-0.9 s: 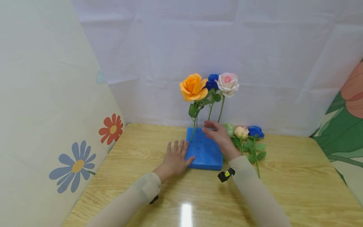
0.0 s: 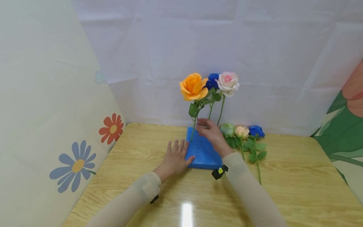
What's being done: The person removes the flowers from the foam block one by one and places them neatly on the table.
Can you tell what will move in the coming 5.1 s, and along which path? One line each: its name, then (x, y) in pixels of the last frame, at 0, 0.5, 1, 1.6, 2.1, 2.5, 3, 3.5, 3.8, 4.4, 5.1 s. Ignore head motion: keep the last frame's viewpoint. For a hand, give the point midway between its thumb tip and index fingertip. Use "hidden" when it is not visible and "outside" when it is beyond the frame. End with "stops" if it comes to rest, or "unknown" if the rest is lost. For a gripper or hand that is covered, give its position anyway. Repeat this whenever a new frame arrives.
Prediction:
orange rose: (195, 105) (195, 105) (194, 106) (198, 105) (198, 104) (204, 104) (220, 110) (243, 113) (250, 115) (261, 120) (277, 127)
right hand: (184, 123) (183, 123) (181, 123) (182, 123) (185, 120) (191, 122) (200, 128) (215, 136) (225, 141) (243, 146) (257, 150)

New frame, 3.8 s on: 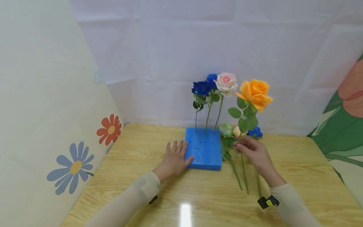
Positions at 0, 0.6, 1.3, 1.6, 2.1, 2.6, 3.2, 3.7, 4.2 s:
orange rose: (248, 115) (259, 120) (275, 127) (279, 131) (277, 137) (276, 142) (277, 148) (275, 152) (273, 153)
right hand: (223, 141) (242, 146) (256, 149) (260, 150) (262, 153) (262, 159) (262, 166) stops

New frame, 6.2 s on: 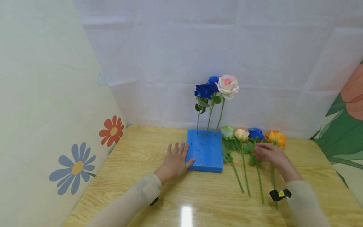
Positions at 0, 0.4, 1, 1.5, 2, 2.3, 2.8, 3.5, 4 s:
right hand: (241, 144) (236, 136) (226, 126) (221, 121) (218, 118) (215, 117) (209, 115) stops

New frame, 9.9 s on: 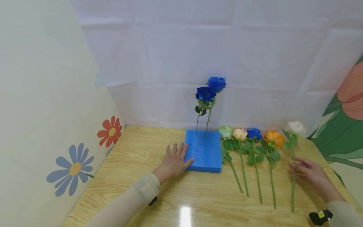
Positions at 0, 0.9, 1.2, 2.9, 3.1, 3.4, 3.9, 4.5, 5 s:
pale pink rose: (293, 149) (293, 154) (288, 154) stops

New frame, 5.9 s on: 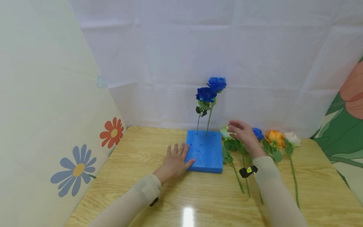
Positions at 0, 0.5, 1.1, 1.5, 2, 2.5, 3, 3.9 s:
right hand: (216, 123) (208, 120) (201, 118) (199, 118) (196, 119) (195, 119) (197, 118) (198, 116)

